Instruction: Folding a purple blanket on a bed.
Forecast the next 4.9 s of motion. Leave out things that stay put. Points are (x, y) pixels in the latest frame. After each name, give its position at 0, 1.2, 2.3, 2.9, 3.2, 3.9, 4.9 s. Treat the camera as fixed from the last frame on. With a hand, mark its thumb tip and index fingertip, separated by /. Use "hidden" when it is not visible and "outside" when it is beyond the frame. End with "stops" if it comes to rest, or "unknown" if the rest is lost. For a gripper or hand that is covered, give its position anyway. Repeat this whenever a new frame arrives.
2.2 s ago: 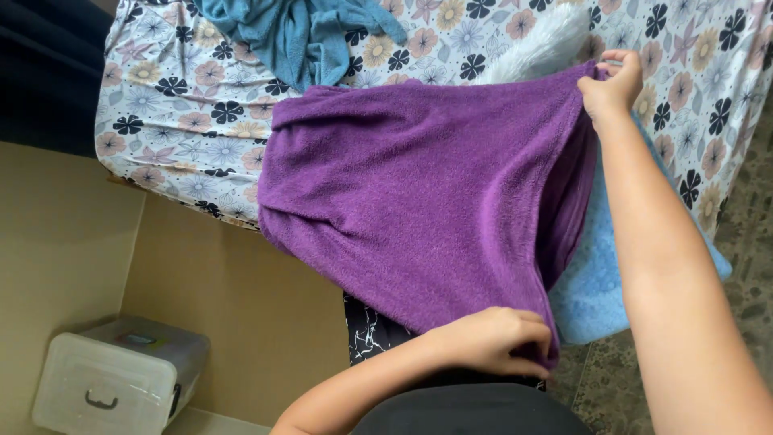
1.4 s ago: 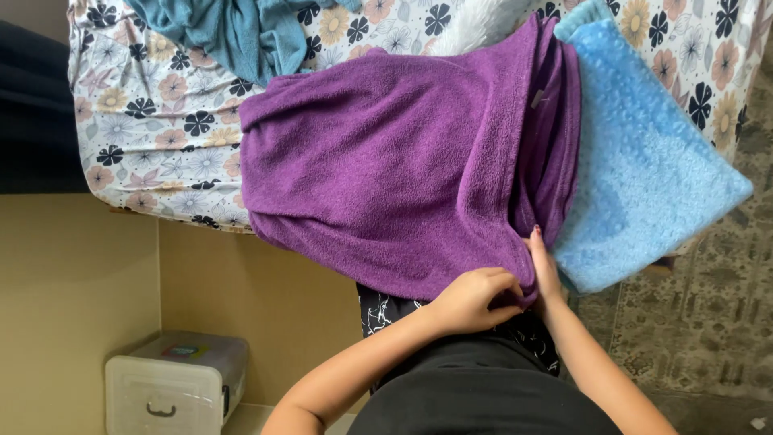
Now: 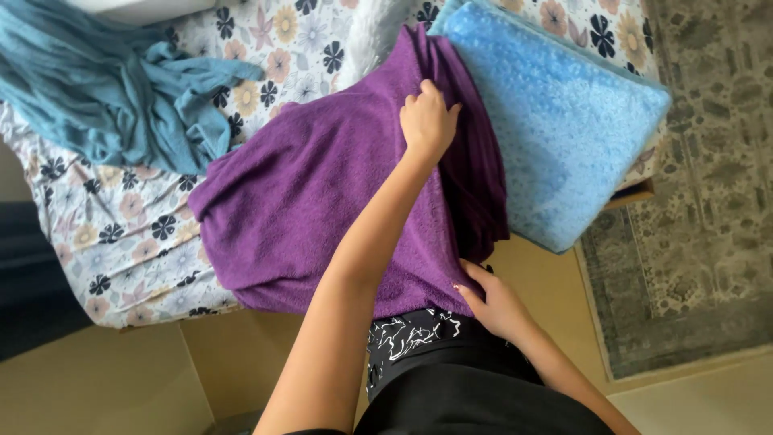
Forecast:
purple fleece blanket: (356, 193) (381, 189) (391, 173) (367, 175) (373, 181) (374, 195) (360, 199)
left hand: (452, 105)/(431, 98) (381, 71)/(390, 65) unknown
right hand: (458, 286)/(457, 258) (462, 306)/(469, 285) (495, 273)/(504, 270) (492, 262)/(499, 244) (475, 296)/(468, 271) (469, 152)/(473, 133) (430, 87)/(436, 49)

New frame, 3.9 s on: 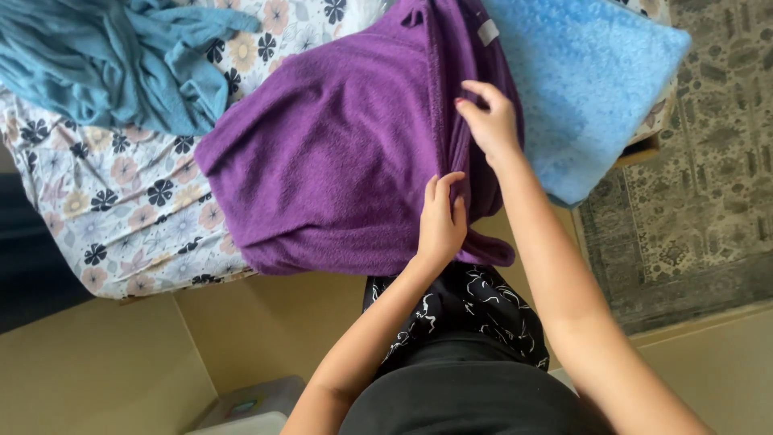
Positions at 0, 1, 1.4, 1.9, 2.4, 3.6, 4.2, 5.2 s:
purple fleece blanket: (356, 147) (343, 155) (336, 165) (341, 177) (346, 199) (353, 187) (349, 182) (346, 210)
left hand: (458, 200)/(460, 176) (462, 212)/(446, 174) (470, 229)/(419, 233) (437, 231)/(420, 238) (451, 283)/(448, 265) (476, 240)/(465, 235) (450, 230)/(451, 224) (377, 286)/(375, 282)
right hand: (456, 102)/(461, 83) (416, 37)/outside (414, 17)/outside (397, 35)/outside (381, 20)/(381, 24) (392, 5)/outside (418, 132)/(439, 98) (458, 219)/(449, 216)

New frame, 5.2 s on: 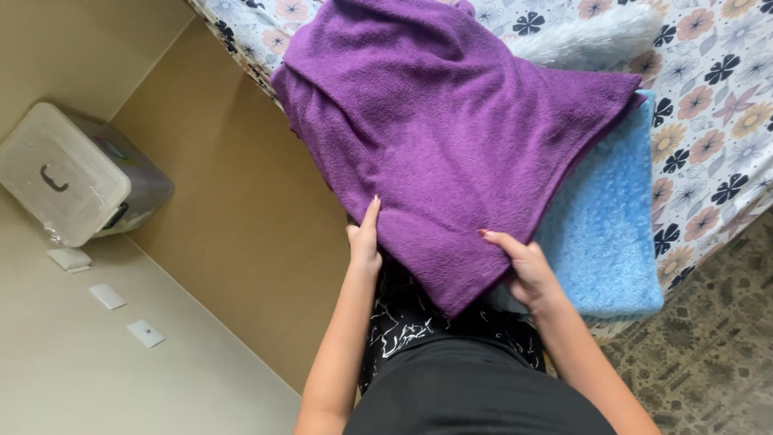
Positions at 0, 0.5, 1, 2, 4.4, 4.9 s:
purple fleece blanket: (441, 139) (423, 124) (434, 117) (478, 153) (451, 235) (465, 223)
left hand: (378, 201)/(372, 201) (325, 138)/(340, 140) (277, 71)/(300, 75) (364, 139)/(327, 123) (196, 157)/(191, 148) (222, 161)/(205, 148)
right hand: (489, 236)/(482, 230) (491, 201)/(481, 195) (553, 217)/(543, 204) (640, 296)/(632, 285) unknown

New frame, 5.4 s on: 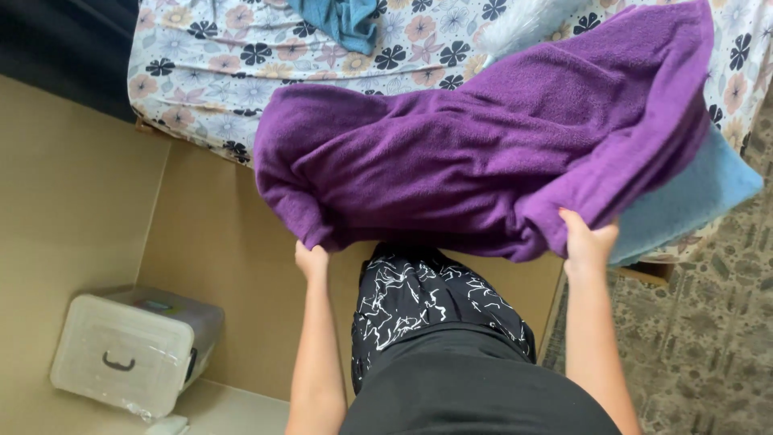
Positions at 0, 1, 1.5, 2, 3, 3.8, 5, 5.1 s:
purple fleece blanket: (483, 163) (460, 152) (457, 128) (455, 113) (450, 139) (393, 102) (400, 104) (403, 107)
left hand: (312, 243)/(305, 234) (309, 89)/(323, 90) unknown
right hand: (564, 209)/(598, 195) (506, 55)/(527, 32) unknown

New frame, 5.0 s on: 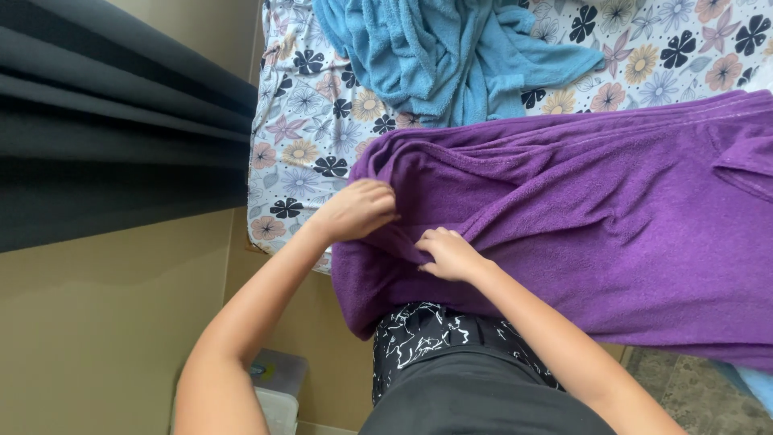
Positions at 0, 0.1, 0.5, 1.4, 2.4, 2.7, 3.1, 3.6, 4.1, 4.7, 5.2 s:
left hand: (388, 209)/(383, 200) (389, 223)/(386, 213) (358, 207)/(355, 198) (387, 172)/(385, 156) (380, 186)/(374, 175) (382, 194)/(384, 171) (377, 197)/(382, 189) (352, 218)/(348, 214) (322, 225)/(321, 216) (323, 237)/(329, 226) (314, 194)/(293, 192)
right hand: (421, 269)/(418, 248) (424, 271)/(419, 252) (443, 237)/(434, 233) (437, 211)/(428, 200) (425, 237)/(420, 218) (419, 240)/(417, 225) (416, 231)/(416, 213) (483, 196)/(493, 180) (513, 170)/(509, 143) (527, 157)/(530, 140) (535, 119)/(537, 114)

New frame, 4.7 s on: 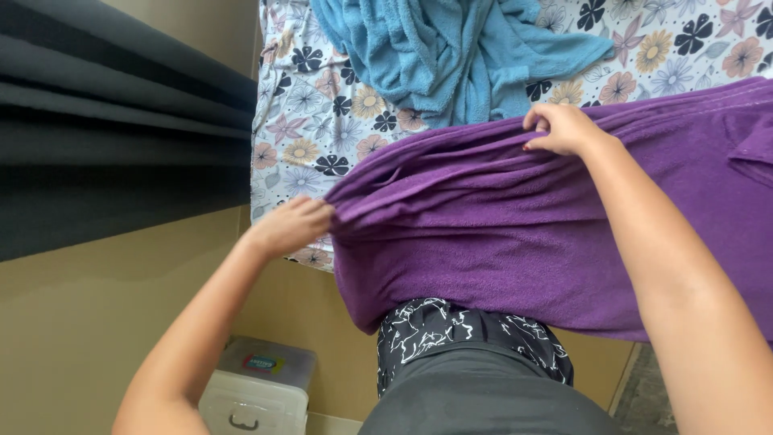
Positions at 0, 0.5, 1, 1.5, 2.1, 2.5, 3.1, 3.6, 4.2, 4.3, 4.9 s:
purple fleece blanket: (575, 220) (573, 214) (576, 219) (573, 216) (572, 215) (570, 214) (570, 213) (565, 221) (557, 206) (557, 205) (545, 208)
left hand: (319, 231)/(325, 219) (309, 187)/(288, 186) (309, 158)/(304, 157) (318, 164)/(313, 166) (346, 173)/(335, 163) (355, 184)/(353, 178) (312, 164)/(303, 159) (360, 209)/(337, 194) (354, 223)/(347, 210) (354, 223)/(347, 210) (335, 192)/(328, 190)
right hand: (526, 146)/(530, 129) (535, 106)/(536, 101) (524, 121)/(526, 109) (532, 151)/(538, 137) (507, 160)/(512, 149) (439, 172)/(439, 148) (529, 130)/(542, 122) (427, 156)/(422, 138) (402, 156)/(409, 144) (402, 159)/(407, 146) (383, 205)/(385, 172)

